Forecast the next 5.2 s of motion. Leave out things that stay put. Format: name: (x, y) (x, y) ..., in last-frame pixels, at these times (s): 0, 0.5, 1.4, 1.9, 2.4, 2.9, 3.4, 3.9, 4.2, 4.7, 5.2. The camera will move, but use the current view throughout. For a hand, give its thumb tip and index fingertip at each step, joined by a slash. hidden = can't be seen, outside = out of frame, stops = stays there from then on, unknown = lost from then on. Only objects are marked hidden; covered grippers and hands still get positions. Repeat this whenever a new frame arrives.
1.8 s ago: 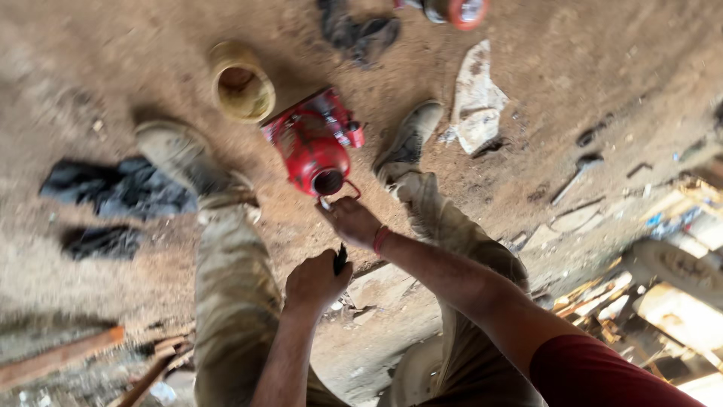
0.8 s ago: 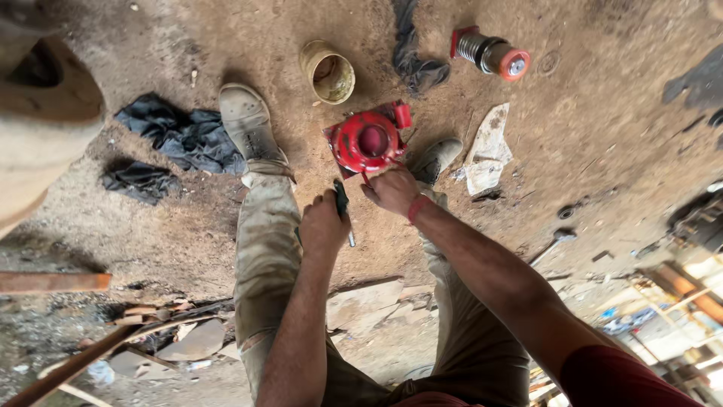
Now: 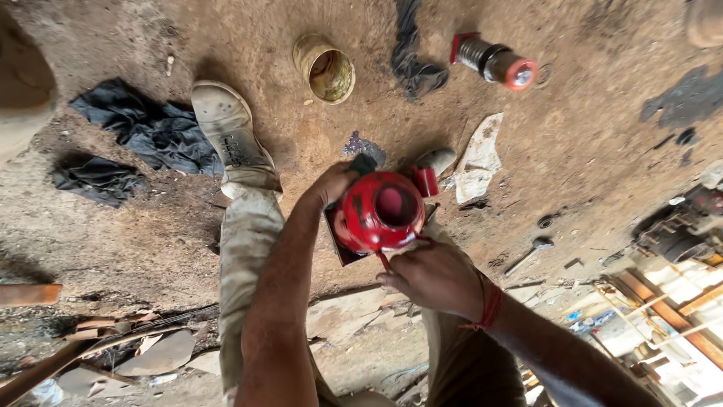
red hydraulic bottle jack body: (381, 213) (342, 172) (345, 183) (365, 172) (373, 135) (372, 142) (375, 137) (382, 137) (377, 141) stops
dark green rag: (361, 165) hidden hidden (320, 229) (346, 215) (341, 219) (357, 219) (374, 222) (368, 220) (366, 220) (373, 224)
left hand: (358, 175)/(365, 174) (330, 151)/(334, 157) (335, 178)/(340, 179) (347, 175)/(360, 182) (364, 155)/(389, 167) (357, 150)/(385, 166) (361, 152)/(389, 163) (367, 151)/(391, 156) (362, 155)/(388, 170) (358, 156)/(384, 168) (370, 155)/(389, 157)
right hand: (383, 283)/(401, 280) (348, 185)/(360, 180) (337, 143)/(350, 136) (323, 98)/(353, 98) (290, 62)/(314, 56) (305, 63)/(332, 62) (301, 59)/(325, 57) (308, 56)/(329, 54) (308, 64)/(332, 61) (304, 58)/(325, 53) (302, 55)/(323, 50)

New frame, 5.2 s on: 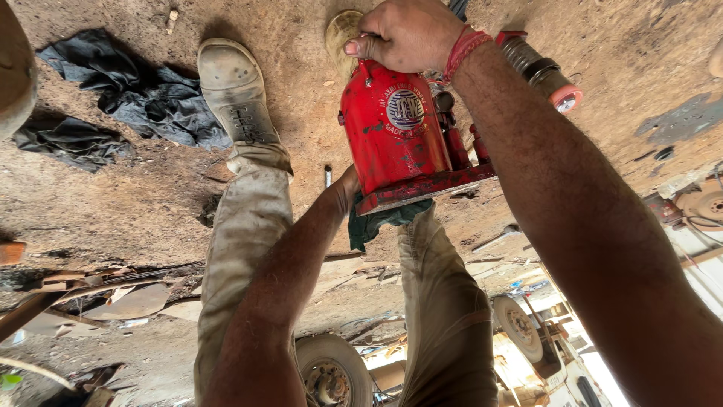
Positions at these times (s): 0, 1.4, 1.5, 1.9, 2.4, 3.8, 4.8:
red hydraulic bottle jack body: (398, 136) (388, 136) (389, 135) (390, 138) (386, 171) (415, 137) (415, 137)
dark green rag: (378, 222) (377, 223) (377, 223) (376, 224) (331, 213) (376, 236) (360, 336)
left hand: (386, 149)/(405, 154) (386, 152)/(406, 165) (385, 153)/(406, 165) (384, 151)/(404, 161) (369, 155)/(376, 164) (394, 242)/(381, 255) (325, 284)/(329, 274)
right hand: (349, 52)/(369, 44) (349, 52)/(370, 46) (349, 50)/(371, 46) (350, 52)/(378, 48) (418, 149)/(437, 150) (416, 237)/(421, 217) (390, 382)/(394, 371)

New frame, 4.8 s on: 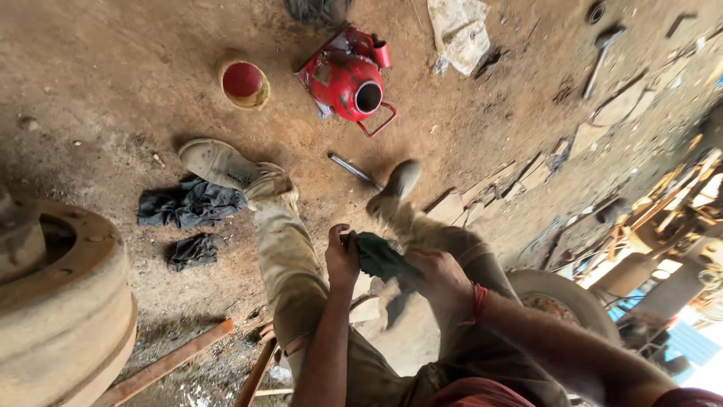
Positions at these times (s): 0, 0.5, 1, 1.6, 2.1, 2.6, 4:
dark green rag: (381, 257) (423, 219) (417, 213) (417, 201) (407, 212) (403, 214) (414, 211)
left hand: (349, 237)/(347, 229) (426, 275)/(426, 252) (416, 204)/(399, 196) (439, 199)/(420, 187) (358, 129)/(345, 131) (396, 95)/(393, 98) (375, 137)/(347, 105)
right hand: (397, 274)/(400, 265) (426, 224)/(427, 211) (428, 221)/(419, 215) (422, 198)/(417, 209) (414, 203)/(401, 214) (409, 206)/(397, 216) (420, 203)/(408, 214)

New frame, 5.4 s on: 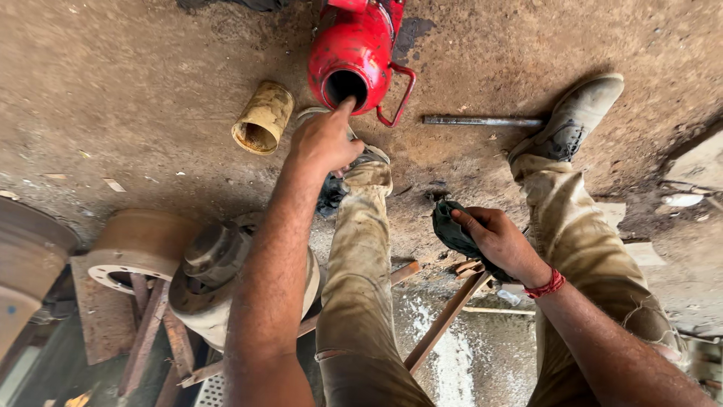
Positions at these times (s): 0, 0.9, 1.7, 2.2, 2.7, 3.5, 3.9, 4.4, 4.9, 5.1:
dark green rag: (455, 228) (467, 235) (442, 112) (427, 126) (425, 127) (425, 132) (422, 135) (426, 130) (443, 113) (443, 108)
left hand: (361, 143)/(352, 92) (395, 229)/(372, 184) (388, 137)/(370, 90) (388, 130)/(359, 91) (380, 133)/(363, 96) (381, 133)/(353, 89) (377, 91)/(358, 73) (380, 123)/(358, 81) (391, 123)/(354, 84) (386, 142)/(356, 100)
right hand: (458, 216)/(451, 220) (468, 219)/(474, 223) (437, 90)/(453, 111) (417, 104)/(439, 125) (413, 104)/(438, 124) (412, 108)/(433, 129) (408, 111)/(429, 131) (413, 104)/(428, 120) (432, 84)/(440, 95) (431, 74)/(439, 84)

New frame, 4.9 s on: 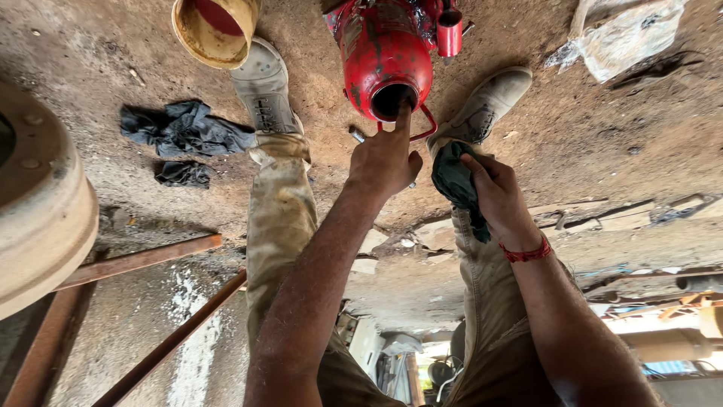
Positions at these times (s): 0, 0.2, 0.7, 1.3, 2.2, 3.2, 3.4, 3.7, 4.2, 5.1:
dark green rag: (455, 179) (458, 176) (448, 170) (420, 210) (447, 192) (446, 193) (403, 207) (374, 198) (379, 204) (398, 208)
left hand: (416, 158)/(397, 97) (406, 171)/(397, 116) (416, 220)/(390, 167) (429, 250)/(408, 188) (407, 209)/(405, 181) (406, 207)/(395, 181) (397, 198)/(401, 188) (368, 184)/(379, 184) (362, 191)/(370, 169) (387, 190)/(394, 171)
right hand: (469, 159)/(454, 162) (475, 154)/(459, 155) (462, 153)/(461, 135) (420, 179)/(420, 183) (441, 184)/(451, 164) (446, 207)/(435, 189) (420, 242)/(409, 216) (456, 191)/(447, 188) (433, 197)/(425, 191) (435, 192)/(427, 185)

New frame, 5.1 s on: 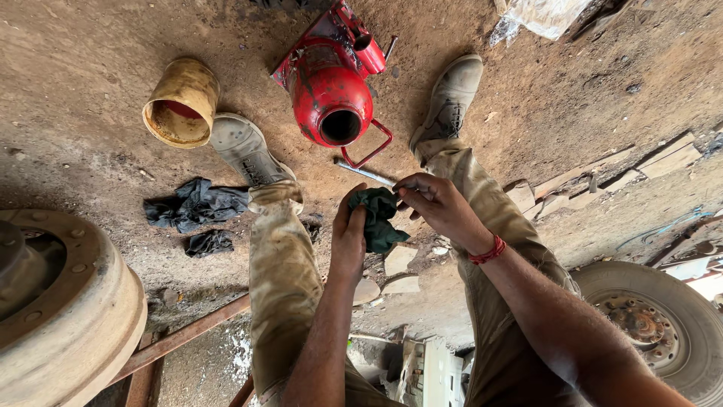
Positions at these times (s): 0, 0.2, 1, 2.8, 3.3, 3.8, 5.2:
dark green rag: (378, 218) (379, 219) (393, 240) hidden (395, 291) (279, 345) (337, 333)
yellowish plastic cup: (181, 104) (181, 104) (181, 104) (186, 128) (194, 93) (205, 61) (205, 61)
left hand: (361, 205)/(366, 186) (357, 207)/(368, 192) (382, 222)/(380, 217) (404, 268)/(390, 257) (395, 267)/(385, 260) (280, 341)/(275, 299) (343, 309)/(333, 311)
right hand: (403, 194)/(397, 190) (400, 194)/(394, 191) (398, 174)/(395, 183) (213, 127)/(218, 125) (219, 104)/(240, 117) (367, 385)/(368, 370) (413, 246)/(414, 242)

